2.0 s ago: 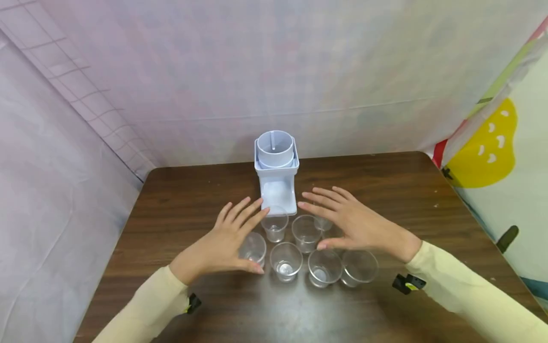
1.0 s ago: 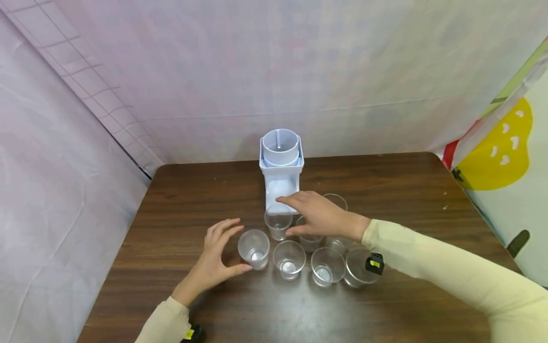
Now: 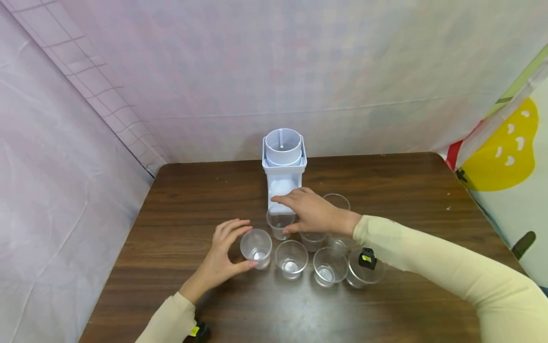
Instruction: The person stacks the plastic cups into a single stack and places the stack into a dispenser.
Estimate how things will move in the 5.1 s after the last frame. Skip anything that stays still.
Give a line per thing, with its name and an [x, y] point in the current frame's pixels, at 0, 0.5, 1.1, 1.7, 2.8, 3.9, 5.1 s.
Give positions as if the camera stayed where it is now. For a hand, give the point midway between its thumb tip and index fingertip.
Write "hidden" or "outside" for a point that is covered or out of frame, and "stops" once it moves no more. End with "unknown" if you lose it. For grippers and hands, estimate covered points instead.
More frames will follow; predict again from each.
clear plastic cup: [280, 222] [276, 215] [270, 210] [255, 218] [254, 241] [254, 245] hidden
right hand: [285, 213] [282, 205] [275, 202] [260, 212] [259, 235] [262, 241] [300, 214]

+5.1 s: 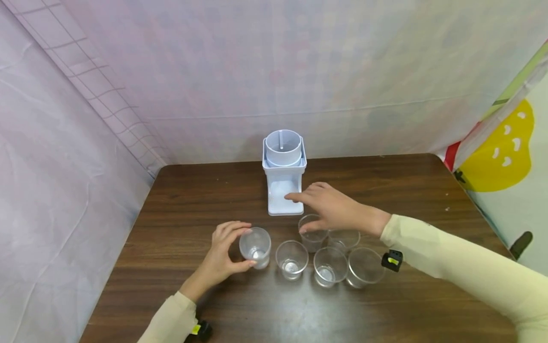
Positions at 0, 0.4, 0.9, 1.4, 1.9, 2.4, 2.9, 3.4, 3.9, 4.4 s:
clear plastic cup: [313, 232] [313, 232] [315, 231] [314, 231] [314, 232] [313, 229] [305, 220] [291, 213] [266, 219] [252, 234]
right hand: [300, 214] [311, 222] [313, 225] [312, 226] [312, 227] [310, 220] [303, 211] [289, 205] [264, 212] [250, 227]

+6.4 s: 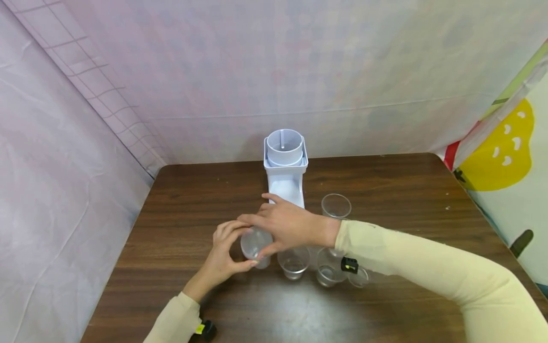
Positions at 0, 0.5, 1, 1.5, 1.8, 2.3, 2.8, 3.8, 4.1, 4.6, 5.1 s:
clear plastic cup: [336, 209] [336, 209] [336, 209] [341, 213] [338, 212] [337, 210] [332, 211] [293, 225] [279, 223] [268, 219] [254, 225]
right hand: [258, 237] [285, 215] [331, 203] [339, 204] [338, 203] [337, 199] [329, 197] [296, 206] [288, 204] [274, 201] [257, 213]

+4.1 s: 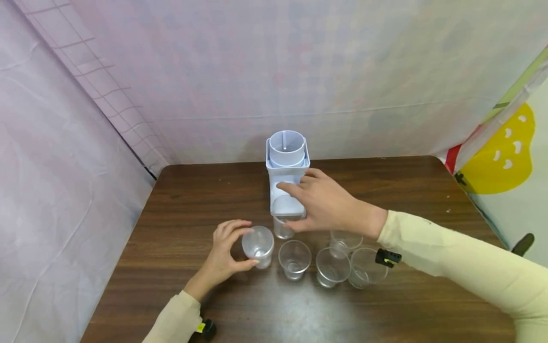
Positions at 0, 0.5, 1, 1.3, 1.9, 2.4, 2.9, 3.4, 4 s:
clear plastic cup: [287, 215] [275, 212] [258, 221] [257, 229] [257, 240] [256, 241] [257, 241] hidden hidden
right hand: [290, 204] [276, 201] [259, 212] [258, 221] [260, 232] [259, 235] [261, 234] [288, 234] [301, 251]

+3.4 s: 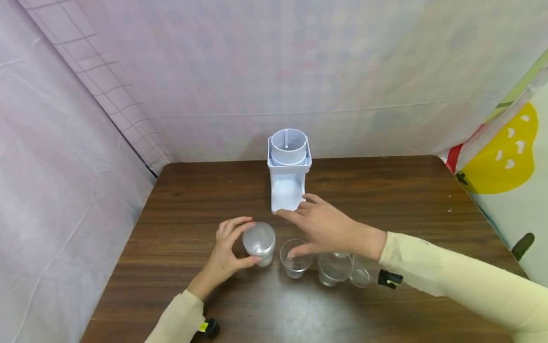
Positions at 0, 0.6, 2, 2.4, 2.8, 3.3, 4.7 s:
clear plastic cup: [296, 258] [297, 258] [292, 221] [266, 217] [256, 225] [257, 234] [259, 238]
right hand: [290, 233] [302, 250] [299, 214] [274, 211] [262, 218] [262, 227] [265, 234]

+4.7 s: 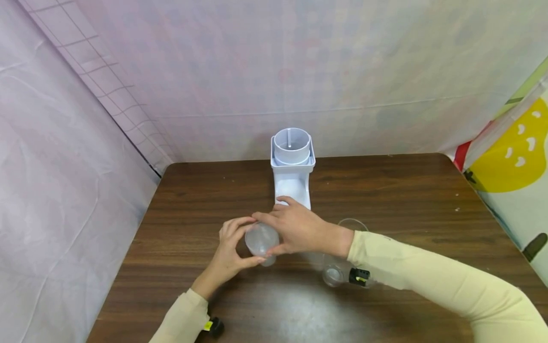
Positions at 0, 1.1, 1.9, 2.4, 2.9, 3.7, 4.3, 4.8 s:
clear plastic cup (base of stack): [263, 243] [262, 243] [263, 243] [263, 242] [262, 242] [263, 241] [268, 233] [273, 226]
clear plastic cup: [351, 232] [351, 232] [351, 232] [351, 232] [353, 235] [324, 218] [306, 214] [297, 202]
left hand: [269, 241] [271, 242] [271, 242] [271, 241] [270, 242] [270, 239] [274, 231] [279, 225]
right hand: [268, 234] [288, 220] [353, 214] [357, 229] [354, 225] [329, 209] [313, 202] [306, 188]

